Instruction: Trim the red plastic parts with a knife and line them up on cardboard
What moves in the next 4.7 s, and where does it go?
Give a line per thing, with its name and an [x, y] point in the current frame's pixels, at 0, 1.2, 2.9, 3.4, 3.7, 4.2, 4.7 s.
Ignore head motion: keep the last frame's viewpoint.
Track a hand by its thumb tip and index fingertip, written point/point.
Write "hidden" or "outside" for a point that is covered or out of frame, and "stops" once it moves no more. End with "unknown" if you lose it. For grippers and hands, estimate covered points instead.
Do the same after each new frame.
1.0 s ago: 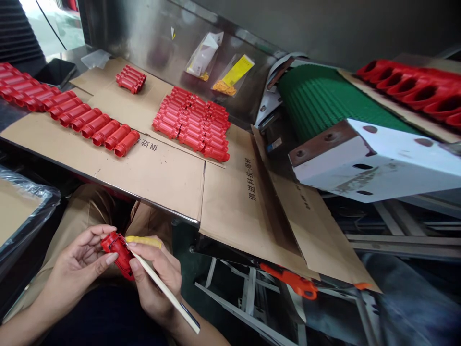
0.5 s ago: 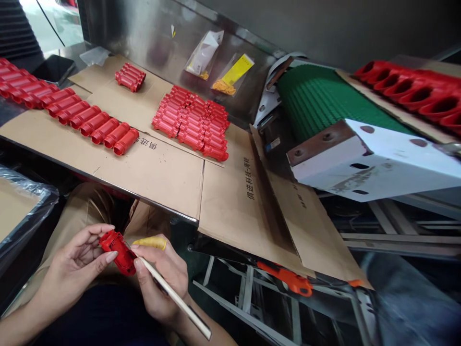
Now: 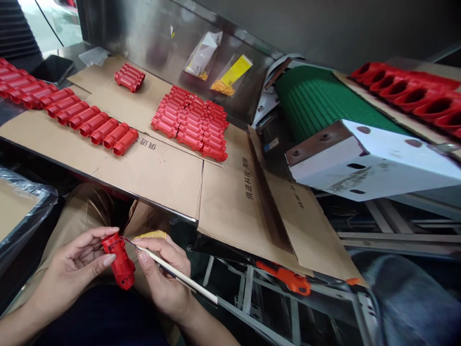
craft knife with pale stick: [171, 270] [160, 295] [220, 265] [203, 255] [194, 249] [180, 241] [173, 262]
red plastic tube part: [119, 260] [115, 251] [142, 153] [135, 148] stops
red plastic tube part: [125, 82] [125, 82] [125, 82] [132, 78] [123, 70] [125, 231] [126, 234]
left hand: [118, 251]/[116, 231] [117, 250]/[109, 231] [151, 160]/[145, 157] [149, 87]/[148, 74] [143, 73]/[134, 70] [117, 237]/[122, 224] [112, 239]/[107, 226]
right hand: [138, 252]/[131, 245] [126, 266]/[122, 249] [188, 238]/[181, 234] unknown

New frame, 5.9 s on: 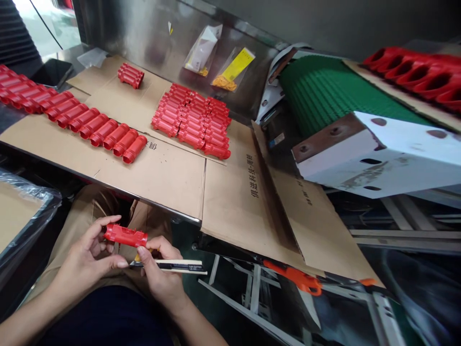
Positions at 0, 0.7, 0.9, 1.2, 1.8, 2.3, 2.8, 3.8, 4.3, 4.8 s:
craft knife with pale stick: [167, 265] [165, 274] [170, 265] [168, 272] [160, 283] [173, 305] [158, 302] [145, 320] [163, 291] [155, 298]
red plastic tube part: [126, 235] [121, 242] [125, 241] [118, 242] [117, 241] [103, 234] [100, 244] [109, 246] [116, 248] [112, 247]
left hand: [125, 243]/[120, 219] [118, 233]/[120, 227] [117, 243]/[122, 223] [126, 244]/[118, 225] [109, 225]/[113, 226] [104, 224]/[106, 209] [108, 227]/[120, 216] [117, 229]/[127, 224] [114, 245]/[110, 238] [116, 250]/[109, 247]
right hand: [138, 246]/[139, 256] [131, 252]/[134, 263] [137, 247]/[140, 257] [134, 250]/[138, 262] [129, 256]/[130, 264] [136, 280]/[129, 264] [122, 286]/[112, 276] [111, 288]/[102, 287] [136, 263]/[131, 251] [128, 267]/[122, 256]

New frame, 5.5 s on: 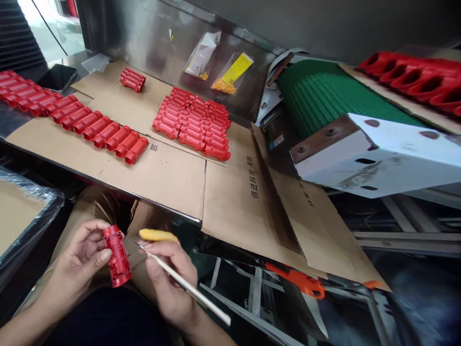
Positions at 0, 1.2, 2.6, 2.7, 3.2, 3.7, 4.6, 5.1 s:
craft knife with pale stick: [184, 284] [166, 297] [158, 299] [159, 299] [148, 302] [178, 275] [197, 279] [212, 261]
red plastic tube part: [117, 256] [98, 245] [99, 250] [99, 250] [100, 246] [105, 239] [149, 172] [147, 154]
red plastic tube part: [130, 83] [130, 83] [130, 83] [130, 83] [130, 83] [130, 83] [130, 83] [145, 76]
left hand: [112, 246]/[109, 228] [115, 244]/[111, 234] [121, 250]/[109, 240] [120, 251]/[109, 239] [119, 248]/[112, 238] [113, 241]/[105, 223] [153, 176]/[145, 160] [158, 87]/[153, 78]
right hand: [147, 257]/[143, 251] [133, 268]/[125, 256] [131, 262]/[127, 245] [131, 262]/[127, 247] [130, 262]/[122, 249] [148, 254]/[141, 241] [164, 249]/[158, 238] unknown

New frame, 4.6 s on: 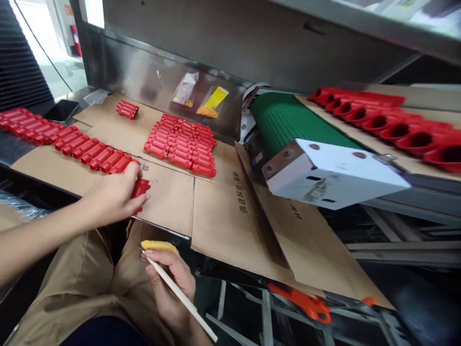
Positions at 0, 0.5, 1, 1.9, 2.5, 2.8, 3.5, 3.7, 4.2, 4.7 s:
craft knife with pale stick: [179, 295] [196, 278] [209, 264] [163, 306] [156, 336] [151, 334] [166, 313] [164, 310] [156, 323] [147, 326]
red plastic tube part: [139, 191] [138, 174] stops
red plastic tube part: [125, 112] [139, 107] [128, 131] [114, 263] [115, 266] [115, 264] [118, 262] [116, 259] [100, 251] [100, 256]
left hand: [142, 195]/[136, 180] [148, 117]/[144, 110] [133, 142]/[133, 138] [112, 260]/[105, 247] [115, 254]/[110, 246] [111, 251]/[111, 246] [110, 255]/[116, 243] [94, 245]/[111, 234] [100, 246]/[98, 225] [99, 247]/[102, 234]

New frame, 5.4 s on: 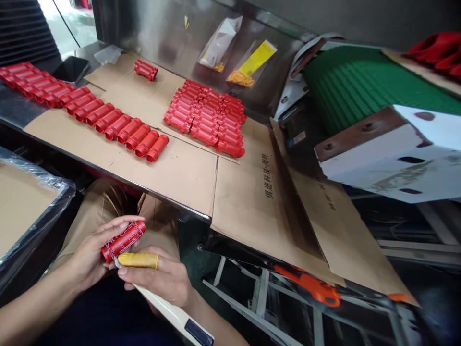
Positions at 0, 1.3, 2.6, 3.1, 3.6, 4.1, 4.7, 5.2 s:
craft knife with pale stick: [166, 309] [169, 335] [206, 287] [184, 289] [178, 294] [174, 298] stops
red plastic tube part: [123, 240] [124, 238] [127, 250] [116, 231] [113, 234] [116, 233] stops
left hand: [131, 222]/[139, 218] [127, 220]/[136, 215] [125, 236]/[122, 220] [127, 235]/[123, 223] [127, 236]/[120, 223] [127, 238]/[121, 227] [130, 240]/[114, 224] [128, 238]/[118, 222]
right hand: [128, 288]/[114, 273] [124, 325]/[115, 317] [163, 249]/[155, 246] [151, 251]/[145, 239] [145, 258]/[141, 245] [146, 257]/[138, 248] [146, 258]/[143, 243] [151, 248]/[144, 240]

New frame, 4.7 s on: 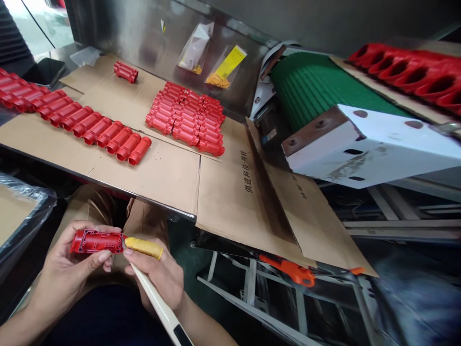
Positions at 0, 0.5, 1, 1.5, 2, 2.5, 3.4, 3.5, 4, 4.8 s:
craft knife with pale stick: [157, 302] [157, 300] [185, 275] [199, 260] [207, 247] [213, 237] [172, 261] [169, 267] [175, 308] [163, 302]
red plastic tube part: [97, 241] [101, 240] [109, 242] [135, 190] [152, 156] stops
red plastic tube part: [125, 74] [125, 74] [125, 74] [125, 74] [135, 72] [130, 103] [124, 242] [122, 237] [108, 238] [109, 240]
red plastic tube part: [128, 70] [128, 70] [128, 70] [128, 70] [139, 68] [141, 95] [123, 111] stops
left hand: [113, 247]/[97, 231] [112, 244]/[101, 229] [109, 242]/[104, 219] [166, 157]/[159, 143] [144, 76]/[145, 65] [131, 117]/[133, 109] [106, 239]/[107, 232] [110, 239]/[108, 226] [108, 229]/[108, 216] [108, 231]/[108, 218]
right hand: [132, 263]/[126, 248] [137, 252]/[128, 245] [150, 246]/[146, 239] [178, 246]/[170, 232] unknown

